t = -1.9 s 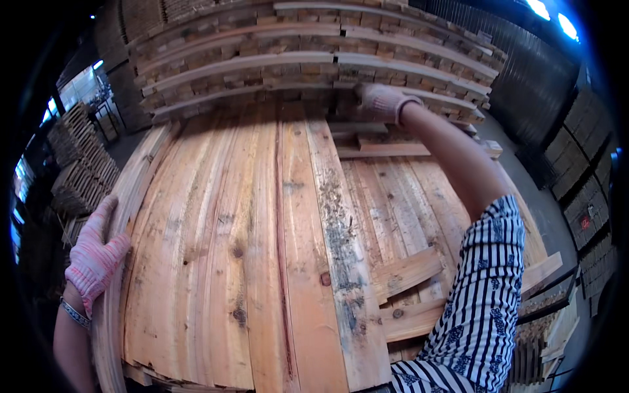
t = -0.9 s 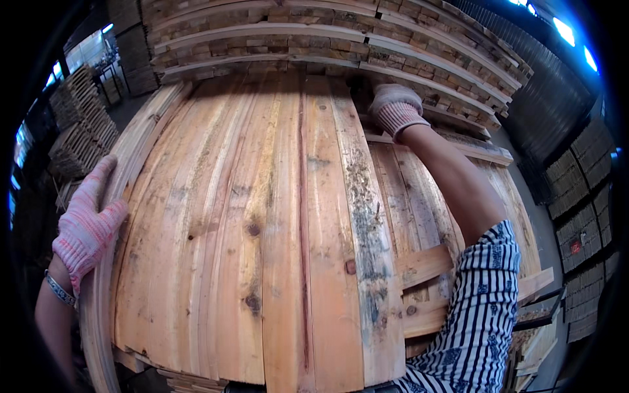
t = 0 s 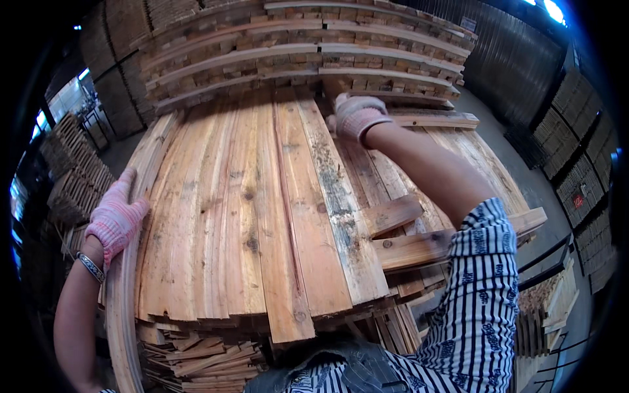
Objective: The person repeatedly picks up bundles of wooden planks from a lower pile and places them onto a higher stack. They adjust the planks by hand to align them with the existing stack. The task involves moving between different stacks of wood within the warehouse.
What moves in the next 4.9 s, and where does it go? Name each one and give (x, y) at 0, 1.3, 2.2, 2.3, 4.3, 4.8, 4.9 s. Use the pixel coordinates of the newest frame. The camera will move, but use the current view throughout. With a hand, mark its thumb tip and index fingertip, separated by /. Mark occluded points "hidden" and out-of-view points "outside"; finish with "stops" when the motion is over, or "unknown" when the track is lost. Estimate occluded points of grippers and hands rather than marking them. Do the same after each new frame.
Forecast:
long pale wooden plank: (130, 211) (141, 230) (136, 205) (146, 204) (232, 140) hidden hidden
short brown wooden plank: (337, 98) (354, 116) (377, 133) (377, 133) hidden hidden hidden
left hand: (141, 199)/(129, 169) (164, 195)/(148, 160) (134, 175)/(124, 174) (142, 171)/(131, 171) (205, 388)/(198, 384) outside outside
right hand: (336, 122)/(345, 102) (355, 151)/(366, 126) (357, 199)/(368, 152) (344, 196)/(359, 153) (325, 356)/(329, 347) (295, 349)/(304, 353) (263, 365)/(270, 367)

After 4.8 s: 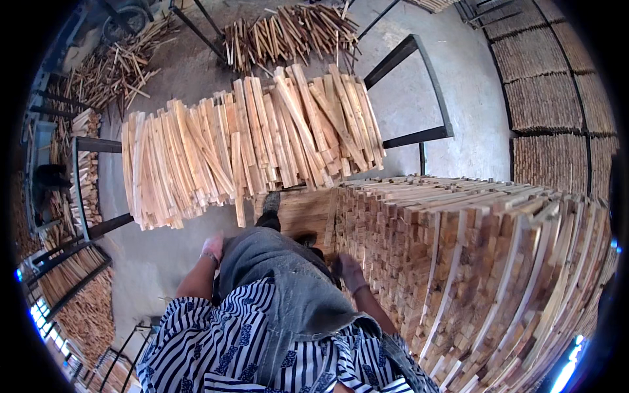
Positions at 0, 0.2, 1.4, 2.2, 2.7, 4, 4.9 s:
bundle of wooden planks: (251, 142) (251, 142) (257, 141) (264, 135) (259, 138) (273, 169) (364, 58)
left hand: (227, 240)/(224, 241) (234, 215)/(237, 219) (243, 204)/(232, 203) (261, 154)/(248, 156) (252, 152)/(241, 152) (258, 160)/(263, 164) (336, 147)/(339, 137)
right hand: (341, 253)/(333, 260) (322, 218)/(315, 224) (293, 172)/(293, 184) (272, 165)/(265, 174) (267, 150)/(266, 156) (266, 162)/(263, 171) (369, 161)/(433, 124)

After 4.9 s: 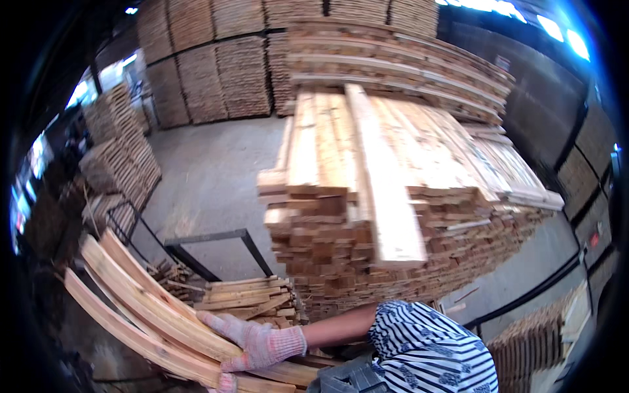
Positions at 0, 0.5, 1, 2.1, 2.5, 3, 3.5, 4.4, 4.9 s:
bundle of wooden planks: (172, 329) (455, 101) (492, 113) (393, 121) (396, 130) (285, 88) (275, 142) (302, 134) (302, 134)
small bunch of wooden planks: hidden hidden (509, 136) (494, 155) (494, 152) (497, 150) (496, 148) hidden hidden
reddish wooden plank: hidden hidden hidden (460, 149) (460, 149) (460, 149) (460, 149) (468, 140) (424, 168)
left hand: (239, 358)/(235, 349) (362, 213)/(368, 184) (448, 31)/(434, 46) (401, 101)/(376, 96) (418, 128)/(380, 99) (301, 80)/(280, 78) (282, 116)/(268, 122) (335, 112)/(323, 112) (327, 107)/(316, 110)
right hand: (224, 368)/(204, 312) (458, 204)/(410, 83) (507, 98)/(495, 85) (489, 152)/(492, 142) (488, 151)/(491, 139) (490, 151)/(493, 141) (493, 152)/(495, 139) (439, 119)/(437, 114) (400, 133)/(394, 129)

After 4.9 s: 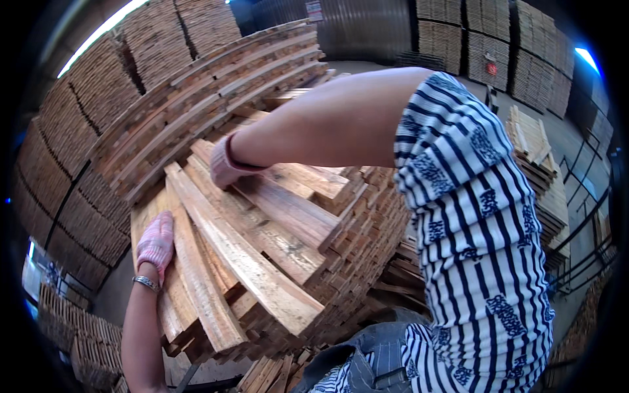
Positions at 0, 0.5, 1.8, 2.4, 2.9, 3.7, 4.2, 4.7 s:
small bunch of wooden planks: hidden hidden (330, 111) (331, 123) (333, 134) (337, 111) stops
reddish wooden plank: (270, 196) (255, 196) (335, 110) (335, 110) (335, 110) (334, 117) (324, 110) (322, 113)
left hand: (160, 218)/(159, 220) (157, 219)/(154, 222) (155, 228)/(153, 230) (152, 231)/(150, 233) (150, 234)/(148, 237) (152, 229)/(150, 229) (145, 233)/(144, 235) (132, 241)/(138, 231)
right hand: (232, 179)/(226, 178) (225, 187)/(215, 178) (329, 115)/(328, 101) (308, 113)/(305, 109) (323, 106)/(323, 110) (363, 129)/(360, 112) (362, 143)/(360, 130) (324, 125)/(305, 100)

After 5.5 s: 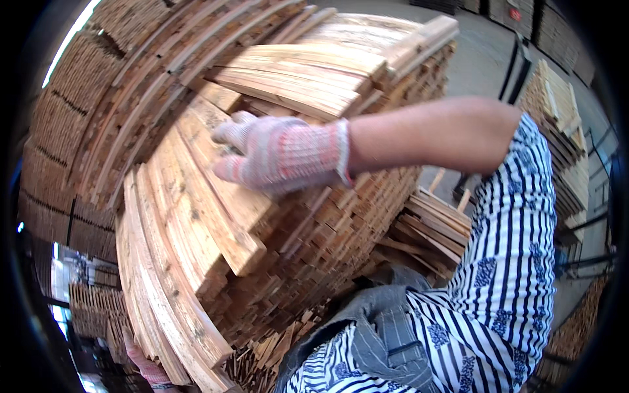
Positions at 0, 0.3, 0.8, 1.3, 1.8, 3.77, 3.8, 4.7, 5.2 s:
speckled wooden plank: (172, 270) (172, 270) (180, 278) (176, 223) (317, 63) (317, 36) (316, 35) hidden hidden
left hand: (126, 339)/(141, 320) (135, 331)/(149, 323) (132, 250)/(131, 240) (136, 243)/(131, 230) (136, 249)/(134, 236) (133, 252)/(136, 241) (133, 252)/(135, 241) (67, 264)/(45, 259) (428, 365)/(426, 358)
right hand: (224, 165)/(229, 135) (240, 172)/(240, 132) (169, 263)/(165, 244) (165, 181)/(157, 172) (274, 74)/(288, 47) (317, 151)/(306, 114) (316, 150)/(304, 114) (387, 280)/(382, 278) (380, 281)/(377, 276)

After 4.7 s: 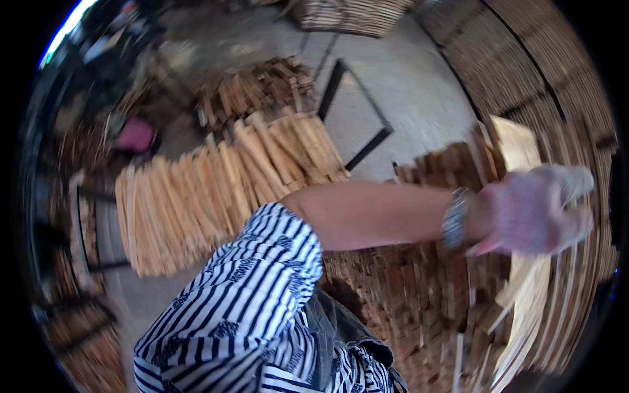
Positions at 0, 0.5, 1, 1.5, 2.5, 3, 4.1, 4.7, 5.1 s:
bundle of wooden planks: hidden (156, 218) (156, 218) (148, 224) (162, 210) (166, 212) (203, 223) (251, 219) (281, 208)
left hand: (576, 200)/(588, 169) (207, 264)/(213, 265) (164, 288)/(175, 288) (147, 266)/(149, 267) (153, 233)/(132, 230) (147, 220)/(150, 222) (208, 235)/(213, 235) (249, 223)/(252, 238) (232, 210)/(248, 208)
right hand: (333, 293)/(334, 288) (322, 277)/(323, 273) (293, 252)/(300, 257) (232, 232)/(232, 230) (186, 208)/(198, 204) (180, 209)/(191, 205) (203, 213)/(211, 206) (251, 205)/(258, 214) (239, 193)/(253, 207)

